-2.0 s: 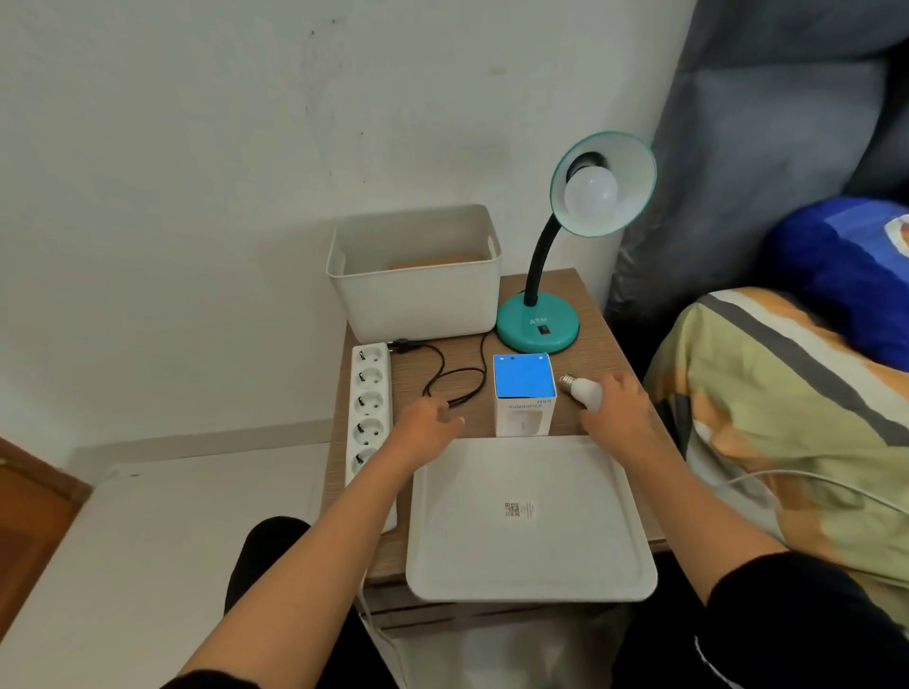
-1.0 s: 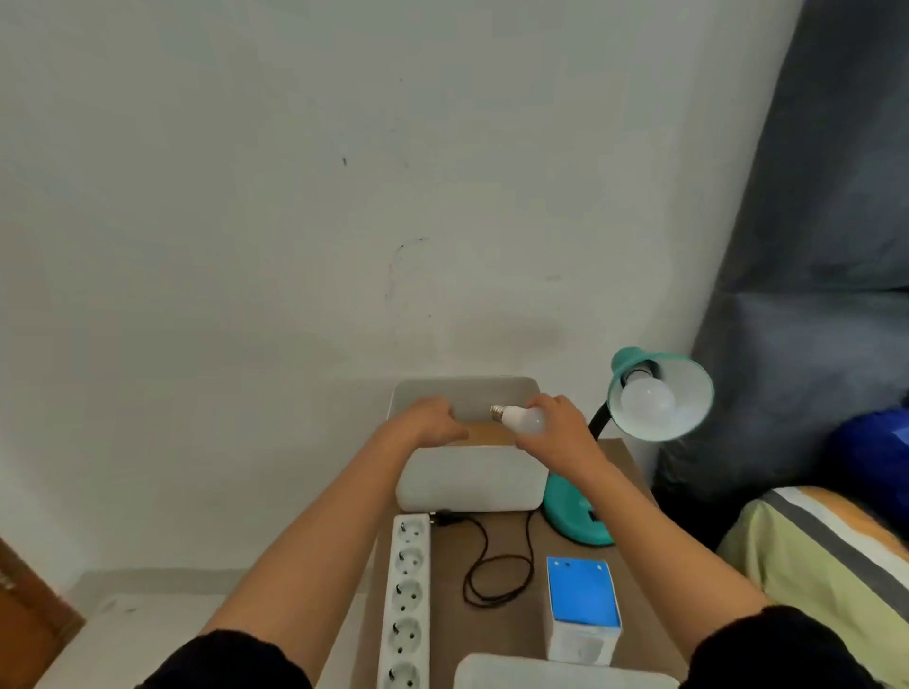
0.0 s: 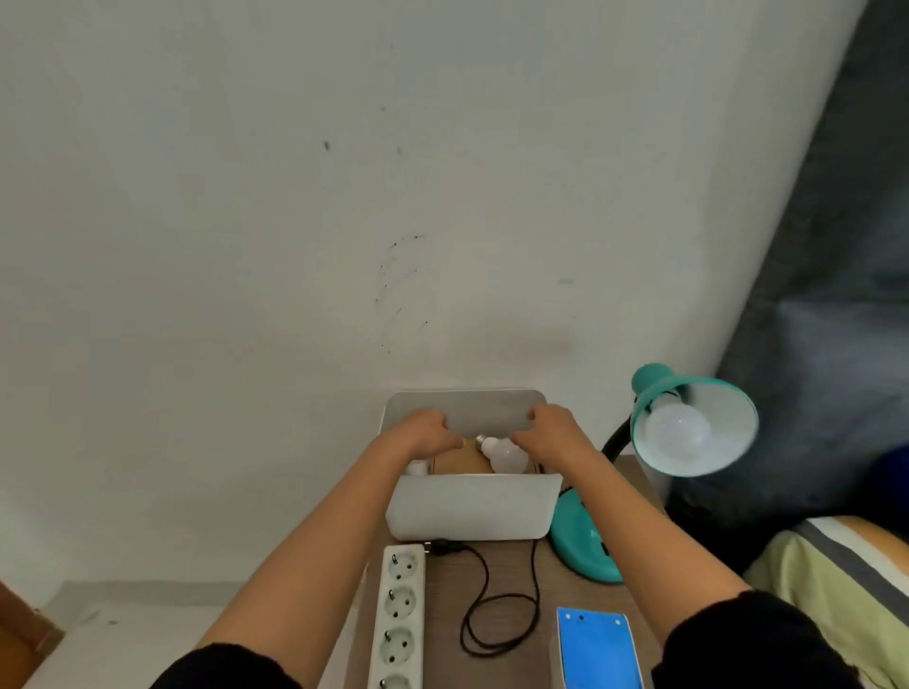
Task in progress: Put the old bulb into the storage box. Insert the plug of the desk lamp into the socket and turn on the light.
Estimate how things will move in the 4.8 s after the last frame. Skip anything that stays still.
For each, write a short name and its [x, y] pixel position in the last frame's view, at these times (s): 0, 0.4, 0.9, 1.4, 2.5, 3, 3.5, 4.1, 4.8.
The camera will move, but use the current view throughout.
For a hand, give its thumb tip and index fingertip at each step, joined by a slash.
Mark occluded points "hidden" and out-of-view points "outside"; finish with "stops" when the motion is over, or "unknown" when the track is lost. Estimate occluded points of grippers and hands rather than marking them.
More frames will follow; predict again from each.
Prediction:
white storage box lid: outside outside outside outside [514, 535] [473, 436] [469, 431] stops
left hand: [462, 441]/[447, 444] [494, 581]/[469, 594] outside outside [422, 546]/[393, 493] [405, 434]/[391, 402] [407, 429]/[397, 404] [402, 427]/[399, 407] [405, 421]/[395, 403]
right hand: [515, 429]/[524, 419] [616, 554]/[630, 548] outside outside [635, 554]/[649, 516] [555, 433]/[572, 412] [546, 429]/[564, 412] stops

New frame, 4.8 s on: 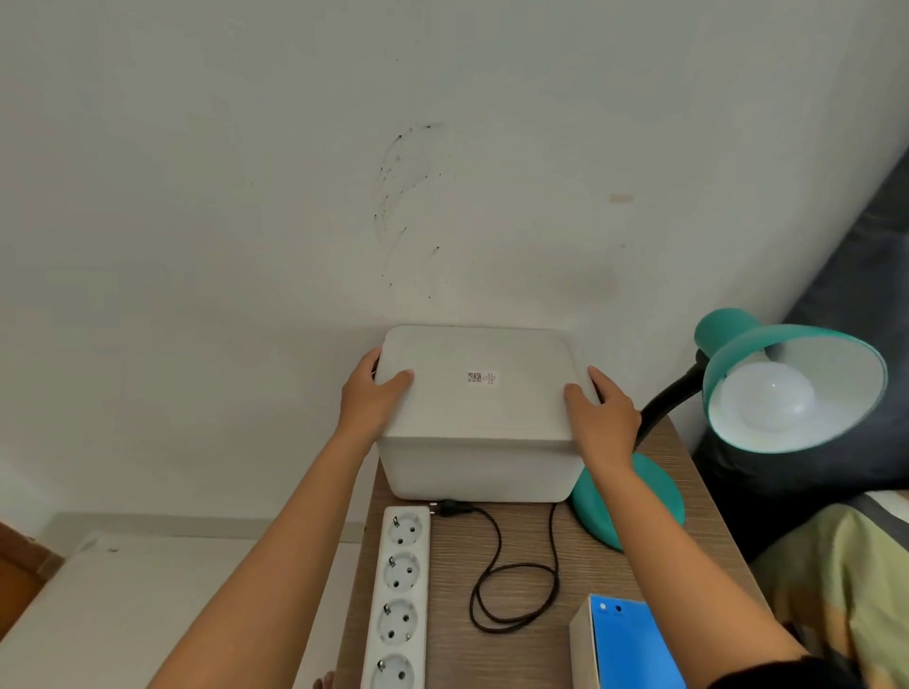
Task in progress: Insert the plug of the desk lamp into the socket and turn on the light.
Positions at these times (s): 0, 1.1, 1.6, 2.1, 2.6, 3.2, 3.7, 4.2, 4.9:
black lamp plug with cord: [449, 507] [449, 509] [454, 504] [457, 507] [455, 512] [463, 503] [422, 525] [417, 527] [412, 530]
left hand: [409, 368]/[397, 346] [413, 592]/[396, 554] [432, 620]/[374, 557] stops
right hand: [574, 382]/[593, 363] [466, 526]/[466, 497] [458, 528]/[457, 507] [452, 516]/[456, 511] [468, 526]/[456, 513] [472, 526]/[466, 516] [428, 540]/[426, 529] [425, 522]/[421, 519] [413, 522]/[410, 517]

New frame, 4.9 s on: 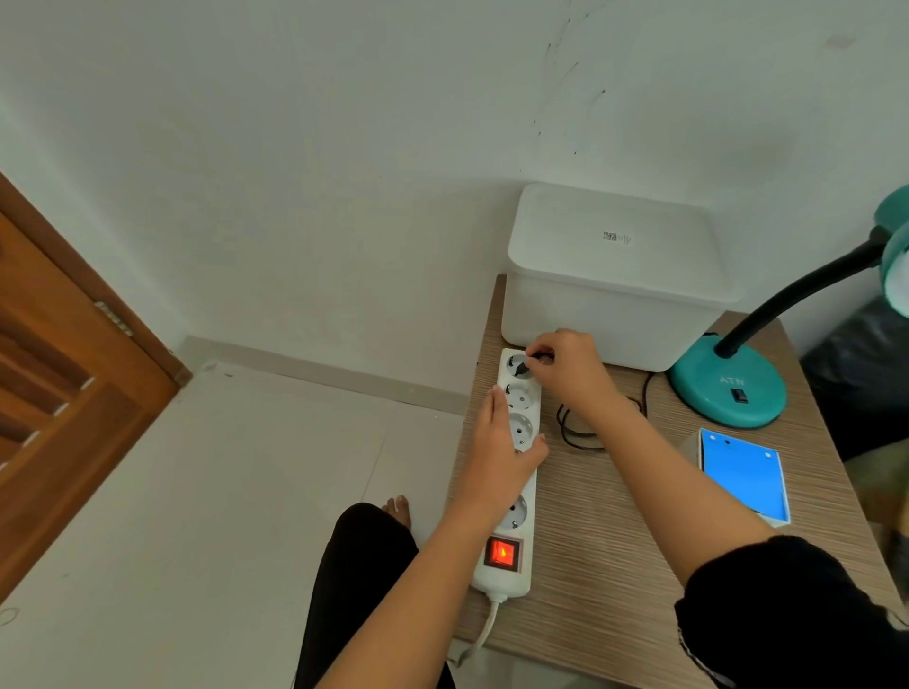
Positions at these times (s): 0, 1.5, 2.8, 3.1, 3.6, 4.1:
left hand: [546, 432]/[497, 380] [616, 385]/[601, 349] [725, 394]/[711, 360] stops
right hand: [532, 356]/[527, 353] [676, 339]/[663, 371] [743, 392]/[783, 371] [745, 390]/[777, 372] [742, 387]/[778, 372] [735, 390]/[769, 379]

